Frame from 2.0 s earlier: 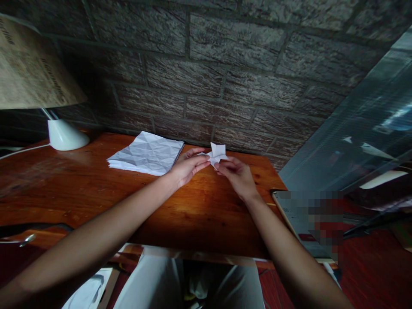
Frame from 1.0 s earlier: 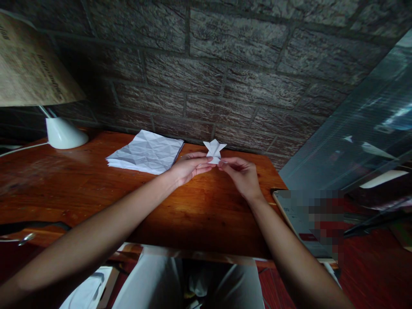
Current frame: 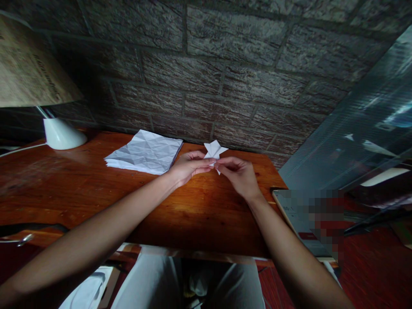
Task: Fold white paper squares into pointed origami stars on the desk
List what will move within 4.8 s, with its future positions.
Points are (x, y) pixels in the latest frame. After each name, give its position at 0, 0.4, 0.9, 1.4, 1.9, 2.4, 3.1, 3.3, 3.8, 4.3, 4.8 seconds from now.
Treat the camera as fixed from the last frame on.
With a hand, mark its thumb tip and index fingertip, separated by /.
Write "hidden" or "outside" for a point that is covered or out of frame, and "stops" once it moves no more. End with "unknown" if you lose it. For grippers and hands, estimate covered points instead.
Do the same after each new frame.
folded white origami star: (215, 152) (213, 152) (212, 153) (217, 154) (219, 153) (220, 154) (211, 165) (214, 161) (213, 160) (215, 155) (212, 154)
left hand: (216, 160)/(208, 159) (217, 162)/(212, 157) (216, 164)/(212, 159) (215, 161)/(214, 158) (217, 161)/(217, 160) (217, 160)/(218, 160) (211, 165)/(212, 165) (210, 160)/(209, 161) (208, 159)/(209, 151) (215, 159)/(212, 152) (212, 161)/(206, 146)
right hand: (213, 165)/(216, 163) (213, 164)/(217, 159) (213, 166)/(218, 157) (216, 164)/(218, 157) (217, 164)/(217, 164) (219, 163)/(220, 165) (215, 167)/(215, 162) (225, 156)/(225, 155) (220, 162)/(222, 158) stops

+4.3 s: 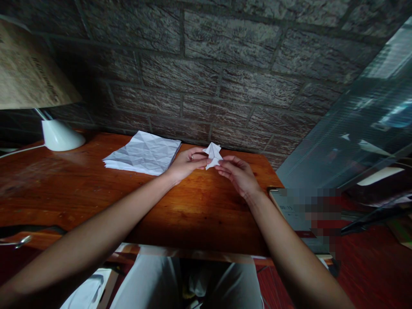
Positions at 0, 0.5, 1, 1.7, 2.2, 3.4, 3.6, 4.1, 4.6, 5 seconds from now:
left hand: (212, 160)/(209, 152) (209, 161)/(204, 147) (209, 160)/(204, 147) (210, 159)/(204, 148) (210, 156)/(203, 145) (207, 163)/(208, 149) (205, 163)/(208, 146) (204, 161)/(209, 151) (210, 162)/(212, 157) (211, 157)/(210, 153)
right hand: (218, 161)/(223, 159) (218, 159)/(221, 159) (216, 161)/(215, 159) (213, 162)/(215, 162) (212, 164)/(216, 163) (213, 166)/(211, 161) (213, 165)/(211, 162) (212, 163)/(212, 162) (216, 160)/(215, 162) (215, 164)/(212, 156)

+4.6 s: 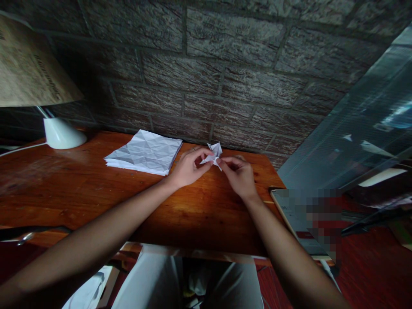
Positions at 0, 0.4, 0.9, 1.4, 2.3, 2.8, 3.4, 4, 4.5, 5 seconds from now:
left hand: (211, 161)/(213, 156) (213, 157)/(211, 152) (211, 156)/(209, 151) (209, 154)/(206, 150) (209, 158)/(208, 147) (212, 159)/(210, 148) (208, 155)/(208, 149) (213, 163)/(213, 148) (214, 164)/(215, 149) (215, 166)/(215, 151)
right hand: (218, 159)/(216, 162) (216, 163)/(213, 155) (211, 166)/(215, 165) (213, 164)/(216, 164) (210, 169)/(211, 166) (213, 163)/(212, 165) (211, 170)/(208, 164) (213, 167)/(210, 164) stops

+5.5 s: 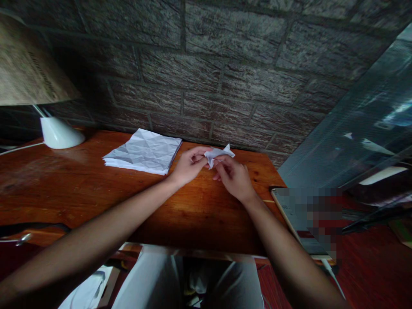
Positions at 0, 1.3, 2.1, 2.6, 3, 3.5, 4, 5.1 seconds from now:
folded white origami star: (218, 154) (219, 159) (218, 158) (218, 159) (215, 158) (213, 158) (213, 159) (211, 168)
left hand: (211, 160)/(212, 152) (215, 163)/(214, 155) (215, 163)/(215, 156) (216, 163)/(214, 157) (215, 161)/(213, 150) (216, 162)/(211, 151) (215, 164)/(211, 152) (218, 168)/(215, 162)
right hand: (214, 163)/(211, 162) (213, 164)/(211, 166) (213, 166)/(213, 170) (215, 167)/(212, 172) (214, 165)/(209, 169) (214, 165)/(210, 164) (214, 166)/(220, 164) (217, 164)/(216, 161)

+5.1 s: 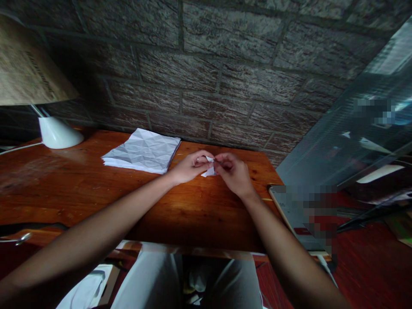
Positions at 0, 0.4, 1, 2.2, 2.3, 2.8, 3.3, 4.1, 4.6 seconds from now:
left hand: (216, 167)/(214, 161) (213, 161)/(210, 153) (215, 164)/(215, 157) (211, 165)/(212, 159) (211, 167)/(211, 160) (209, 167)/(210, 161) (208, 168)/(210, 167) stops
right hand: (215, 163)/(215, 160) (212, 168)/(211, 160) (216, 161)/(216, 157) (211, 168)/(211, 159) (211, 170)/(210, 160) (213, 168)/(211, 169) (209, 169)/(211, 172) (210, 170)/(215, 164) (209, 170)/(215, 163)

